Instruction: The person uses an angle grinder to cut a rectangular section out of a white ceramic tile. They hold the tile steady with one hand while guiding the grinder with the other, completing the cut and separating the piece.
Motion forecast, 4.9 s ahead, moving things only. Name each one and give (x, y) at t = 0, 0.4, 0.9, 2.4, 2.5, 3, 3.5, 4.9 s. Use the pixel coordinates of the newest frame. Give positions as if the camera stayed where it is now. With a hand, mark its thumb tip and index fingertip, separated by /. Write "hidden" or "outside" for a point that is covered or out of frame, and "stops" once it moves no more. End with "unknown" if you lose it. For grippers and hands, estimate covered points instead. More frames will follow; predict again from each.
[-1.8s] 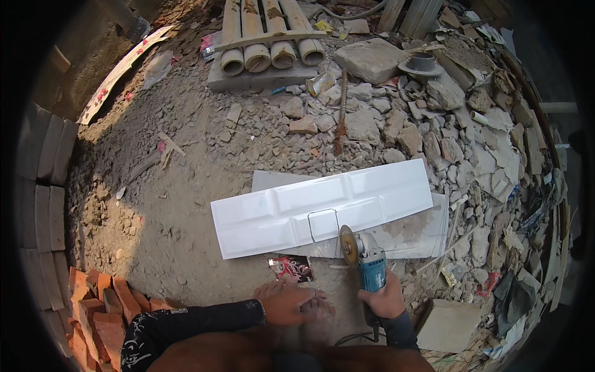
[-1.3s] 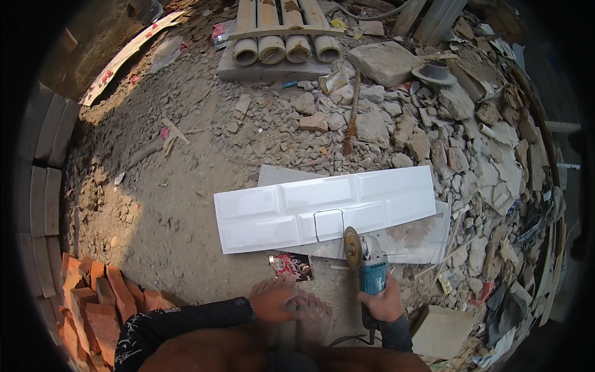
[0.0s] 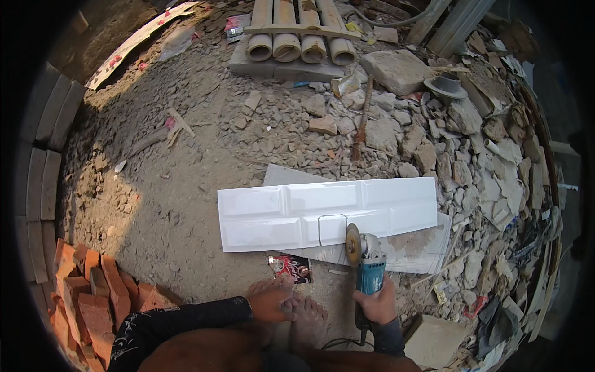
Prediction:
long white ceramic tile: (329, 214) (329, 214) (329, 214) (339, 229) (340, 230) (340, 231) (317, 228) (336, 213)
teal angle grinder: (371, 270) (372, 273) (380, 279) (385, 288) (383, 290) (393, 288) (400, 275) (387, 273)
left hand: (295, 319)/(302, 299) (296, 319)/(298, 301) (291, 316)/(289, 303) (245, 227)/(234, 232) (247, 229)/(234, 234) (267, 232)/(241, 240) (241, 235)/(222, 251) (325, 302)/(316, 308)
right hand: (356, 293)/(366, 277) (357, 295)/(367, 279) (362, 304)/(373, 287) (366, 309)/(379, 293) (365, 311)/(376, 295) (374, 308)/(385, 296) (380, 297)/(404, 280) (370, 294)/(380, 279)

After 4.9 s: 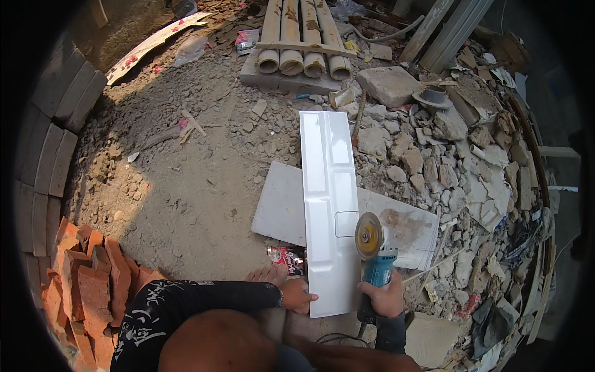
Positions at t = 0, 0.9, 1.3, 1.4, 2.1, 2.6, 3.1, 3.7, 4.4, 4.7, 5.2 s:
teal angle grinder: (377, 265) (367, 255) stops
left hand: (319, 296)/(310, 303) (359, 299)/(349, 267) (357, 299)/(350, 270) (357, 299)/(351, 269) (358, 299)/(354, 279) (358, 299)/(356, 278) (358, 299)/(350, 268) (359, 298)/(353, 276) (360, 298)/(350, 269) stops
right hand: (361, 285)/(371, 272) (353, 275)/(360, 263) (351, 274)/(356, 264) (350, 273)/(355, 264) unknown

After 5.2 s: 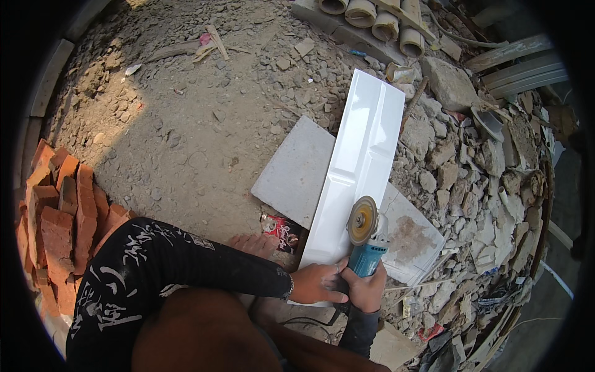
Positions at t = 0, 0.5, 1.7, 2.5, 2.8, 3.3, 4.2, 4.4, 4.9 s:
left hand: (344, 299)/(341, 258) (344, 298)/(343, 262) (343, 302)/(343, 270) (343, 302)/(341, 262) stops

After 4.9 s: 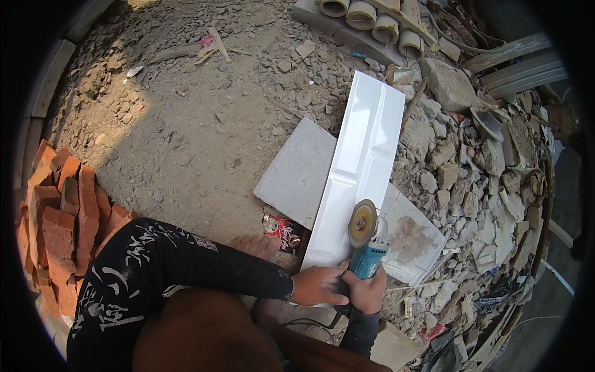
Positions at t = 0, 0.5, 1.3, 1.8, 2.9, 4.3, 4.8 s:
long white ceramic tile: (354, 186) (354, 186) (354, 186) (354, 186) (354, 186) (348, 188) (324, 183)
teal angle grinder: (366, 254) (367, 253) (367, 255) (367, 254) (368, 254) (382, 271) (377, 276)
left hand: (345, 303)/(344, 263) (346, 300)/(344, 262) (345, 303)/(343, 264) (346, 303)/(343, 263) (345, 302)/(343, 263) (353, 101)/(344, 101) (295, 106)/(290, 102)
right hand: (347, 270)/(354, 262) (347, 270)/(354, 261) (345, 271)/(355, 261) (346, 271)/(355, 260) (347, 271)/(355, 261) (361, 283)/(371, 275) (353, 288)/(366, 278)

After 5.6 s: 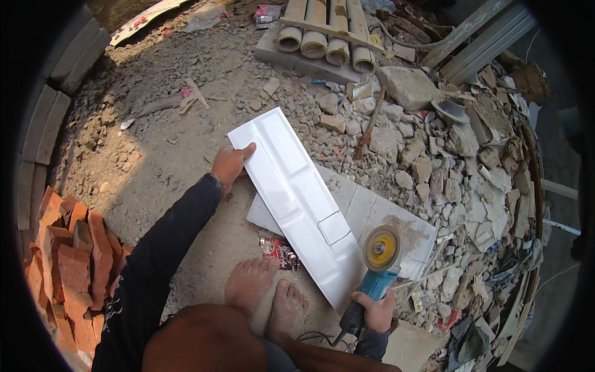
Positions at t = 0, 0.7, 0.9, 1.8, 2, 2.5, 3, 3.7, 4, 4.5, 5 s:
long white ceramic tile: (301, 206) (299, 205) (299, 210) (305, 205) (317, 198) (339, 202) (336, 204) (328, 212) stops
teal angle grinder: (376, 279) (367, 276) (364, 274) (377, 281) (377, 285) (381, 290) (392, 284) (375, 275) (362, 263) (367, 268) (373, 269)
left hand: (255, 144)/(250, 151) (257, 151)/(249, 164) (253, 162)/(245, 175) (261, 156)/(253, 167) (282, 136)/(265, 144) (327, 168)/(314, 158) (327, 289)/(323, 281) (290, 268)/(272, 255) (307, 300)/(303, 282) (289, 273)/(275, 262) (283, 265)/(273, 264)
right hand: (357, 295)/(365, 286) (348, 292)/(358, 281) (344, 291)/(356, 278) (357, 295)/(367, 285) (357, 300)/(368, 290) (363, 302)/(373, 292) (373, 297)/(383, 286) (359, 293)/(369, 280) (346, 284)/(355, 269) (350, 285)/(361, 271) (356, 287)/(366, 273)

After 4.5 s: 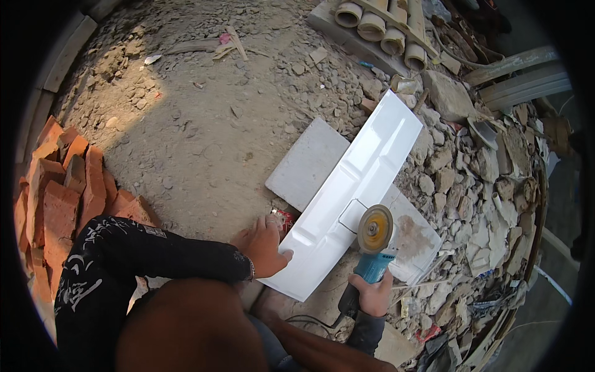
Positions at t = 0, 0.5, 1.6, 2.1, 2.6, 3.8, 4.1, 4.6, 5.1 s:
left hand: (292, 251)/(279, 236) (288, 241)/(276, 237) (331, 293)/(336, 267) (337, 303)/(336, 267) (335, 306)/(334, 270) (335, 306)/(334, 269) (335, 305)/(337, 268) (335, 306)/(335, 270) (334, 306)/(334, 271)

